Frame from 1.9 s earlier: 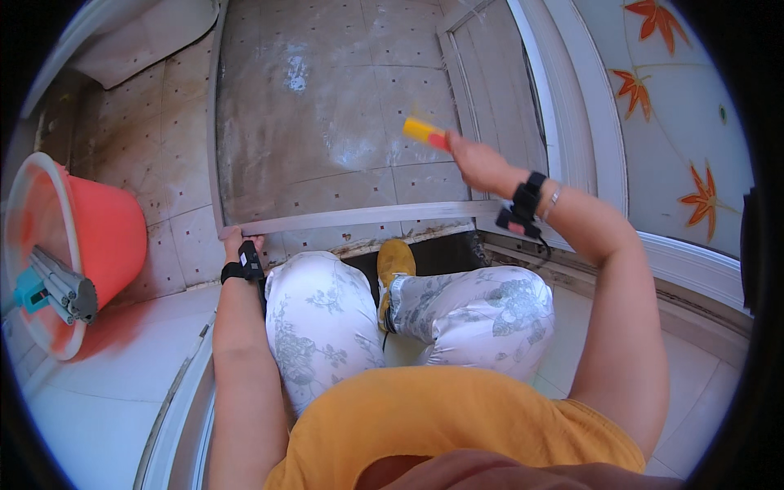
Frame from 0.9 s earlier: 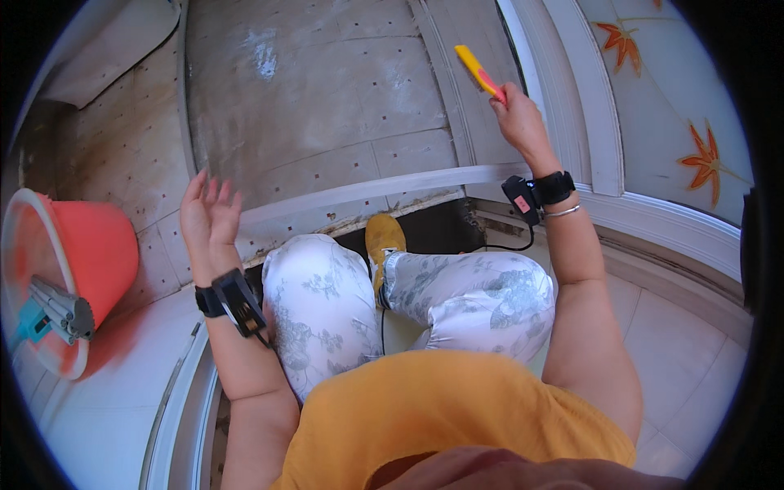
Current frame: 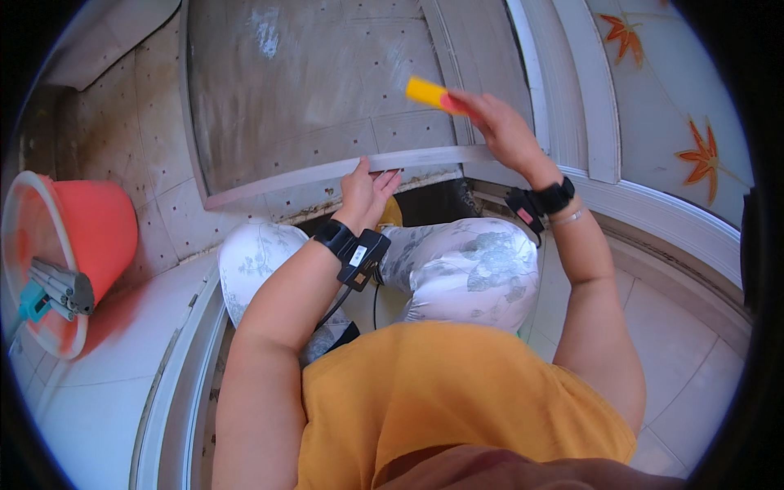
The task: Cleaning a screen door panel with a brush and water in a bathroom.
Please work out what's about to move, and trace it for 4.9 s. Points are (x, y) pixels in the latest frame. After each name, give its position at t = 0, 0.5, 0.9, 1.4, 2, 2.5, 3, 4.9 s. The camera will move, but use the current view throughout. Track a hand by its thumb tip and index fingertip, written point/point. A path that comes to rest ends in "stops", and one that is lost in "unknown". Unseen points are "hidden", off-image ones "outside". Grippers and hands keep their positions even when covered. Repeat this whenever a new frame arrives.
yellow and red scrub brush: (440, 98) (428, 131) (500, 152) (535, 45) (562, 39) outside (483, 65) (295, 57)
aluminum-framed mesh screen panel: (349, 61) (344, 78) (347, 74) (353, 41) outside outside hidden outside
left hand: (368, 152)/(379, 153) (361, 162)/(367, 156) (358, 162)/(363, 157) (354, 153)/(357, 157) (265, 140)/(273, 142) (267, 141)/(262, 88) (49, 92)/(88, 63) (95, 193)/(66, 193)
right hand: (483, 119)/(465, 96) (471, 153)/(442, 134) (526, 172)/(497, 151) (546, 73)/(548, 65) (559, 44)/(536, 44) outside (478, 73)/(460, 69) (317, 61)/(316, 48)

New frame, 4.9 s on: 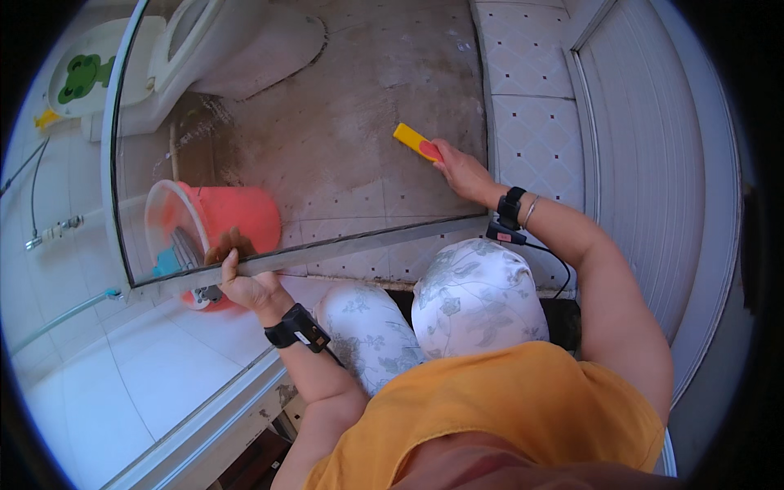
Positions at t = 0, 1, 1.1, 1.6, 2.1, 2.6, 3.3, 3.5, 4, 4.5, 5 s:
yellow and red scrub brush: (420, 145) (474, 145) (473, 170) (490, 157) (488, 151) (431, 134) (438, 66) (417, 88) (392, 34) (401, 40) (357, 113)
aluminum-framed mesh screen panel: (312, 98) (337, 108) (338, 108) (341, 112) (335, 108) (332, 113) (332, 105) (328, 112) (325, 106) (326, 104) (316, 104)
left hand: (231, 255)/(210, 249) (231, 246)/(215, 243) (230, 247)/(215, 245) (232, 250)/(217, 249) (238, 257)/(223, 256) (239, 260)/(225, 256) (245, 258)/(230, 254) (245, 260)/(231, 255) (249, 260)/(233, 255) (253, 254)/(238, 247) (259, 246)/(244, 239)
right hand: (441, 152)/(441, 136) (486, 173)/(483, 158) (490, 178)/(488, 164) (509, 127)/(510, 117) (508, 125)/(506, 112) (456, 128)/(453, 111) (428, 96)/(428, 83) (444, 83)/(444, 70) (409, 41)/(412, 31) (396, 62)/(397, 51) (392, 147)/(378, 130)

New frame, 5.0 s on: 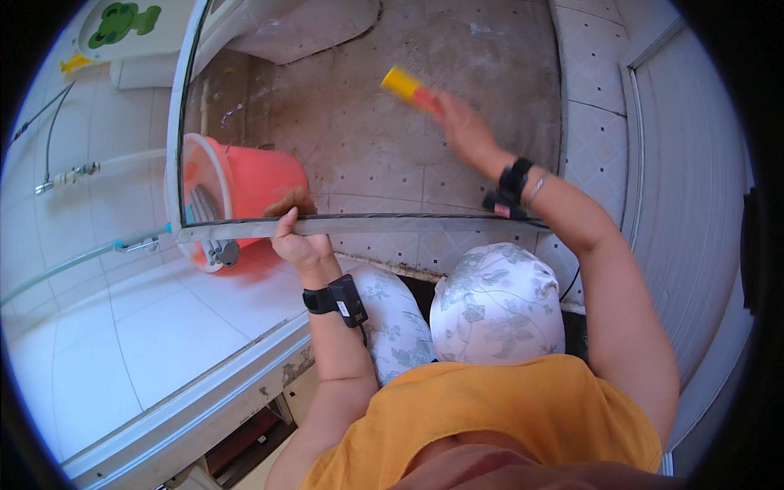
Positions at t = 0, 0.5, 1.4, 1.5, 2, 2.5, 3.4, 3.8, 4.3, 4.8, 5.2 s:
yellow and red scrub brush: (413, 92) (456, 160) (447, 169) (513, 170) (525, 180) (491, 198) (510, 199) (518, 221) (547, 134) (525, 134) (502, 88)
aluminum-framed mesh screen panel: (374, 73) (388, 95) (387, 96) (391, 90) (388, 106) (385, 102) (389, 102) (392, 102) (389, 96) (390, 85) (390, 85)
left hand: (290, 212)/(274, 202) (284, 219)/(271, 211) (279, 216)/(267, 209) (276, 218)/(265, 211) (267, 225)/(254, 220) (266, 226)/(254, 222) (266, 224)/(255, 218) (266, 223)/(255, 218) (265, 221)/(255, 216) (266, 226)/(257, 220) (270, 232)/(259, 227)
right hand: (443, 132)/(432, 113) (489, 170)/(485, 153) (491, 179)/(482, 161) (549, 184)/(543, 169) (535, 194)/(533, 178) (511, 216)/(503, 204) (534, 211)/(532, 197) (551, 224)/(549, 214) (571, 138)/(572, 132) (552, 129)/(556, 119) (526, 101)/(530, 90)

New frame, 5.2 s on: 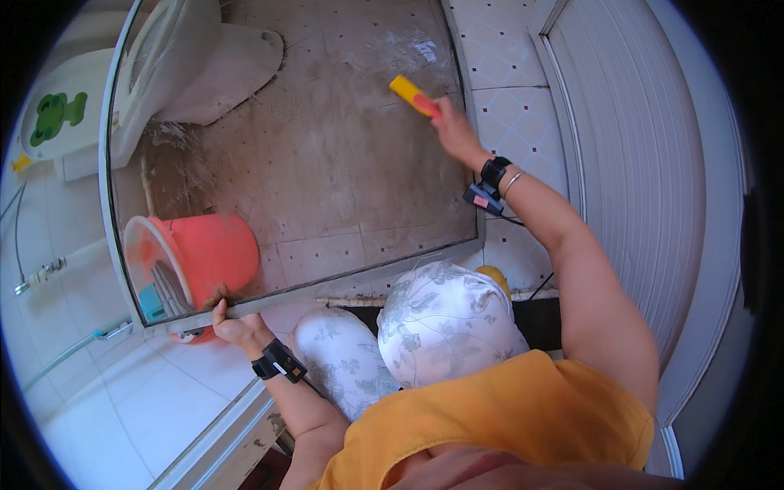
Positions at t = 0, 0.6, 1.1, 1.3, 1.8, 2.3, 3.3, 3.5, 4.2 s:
yellow and red scrub brush: (416, 98) (428, 40) (366, 70) (298, 126) (279, 101) (268, 108) (213, 197) (195, 242) (343, 119)
aluminum-framed mesh screen panel: (300, 129) (299, 121) (294, 125) (293, 133) (274, 132) (256, 134) (211, 159) (211, 161) (242, 143)
left hand: (222, 299)/(211, 297) (226, 299)/(210, 293) (227, 301)/(212, 297) (228, 304)/(213, 299) (234, 299)/(218, 292) (238, 291)/(222, 286) (266, 273)/(238, 239) (268, 268)/(243, 237) (282, 277)/(259, 245)
right hand: (444, 104)/(446, 92) (416, 58)/(425, 51) (357, 95)/(363, 86) (328, 126)/(329, 115) (315, 90)/(321, 79) (288, 105)/(290, 88) (239, 198)/(223, 186) (222, 238)/(209, 229) (351, 152)/(348, 138)

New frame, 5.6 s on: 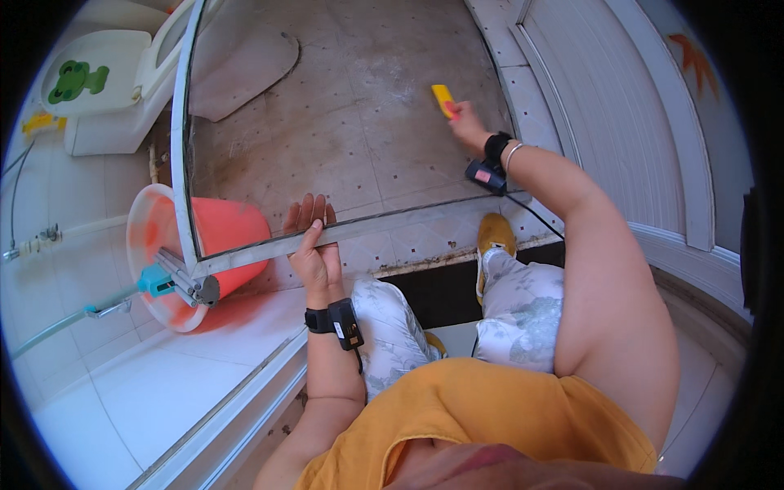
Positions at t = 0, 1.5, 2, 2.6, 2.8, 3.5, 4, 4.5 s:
yellow and red scrub brush: (446, 103) (357, 162) (366, 122) (311, 161) (353, 86) (369, 151) (431, 137) (526, 123)
aluminum-framed mesh screen panel: (343, 86) (327, 106) (324, 114) (326, 117) (321, 120) (326, 121) (341, 123) (345, 91)
left hand: (316, 221)/(293, 202) (310, 227)/(288, 214) (294, 236)/(289, 218) (286, 227)/(272, 197) (276, 226)/(270, 198) (268, 228)/(271, 196) (265, 230)/(266, 204) (244, 236)/(232, 221)
right hand: (439, 118)/(444, 107) (385, 173)/(369, 161) (389, 133)/(383, 118) (349, 145)/(338, 133) (370, 100)/(367, 88) (406, 141)/(402, 129) (455, 134)/(452, 124) (514, 153)/(520, 151)

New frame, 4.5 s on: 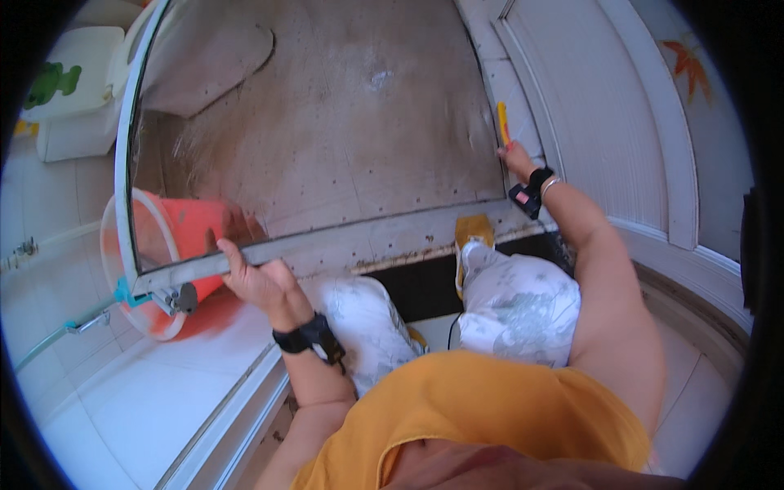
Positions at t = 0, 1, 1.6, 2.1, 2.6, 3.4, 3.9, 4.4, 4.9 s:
yellow and red scrub brush: (503, 126) (468, 49) (592, 86) hidden hidden hidden hidden hidden outside
aluminum-framed mesh screen panel: (318, 98) outside outside outside outside hidden hidden hidden hidden
left hand: (218, 249)/(206, 233) (102, 193)/(101, 162) (244, 210)/(245, 169) (337, 306)/(314, 231) (470, 337)/(447, 246) (171, 353)/(156, 305) unknown
right hand: (491, 157)/(497, 154) (465, 86)/(468, 82) (581, 106)/(568, 92) unknown

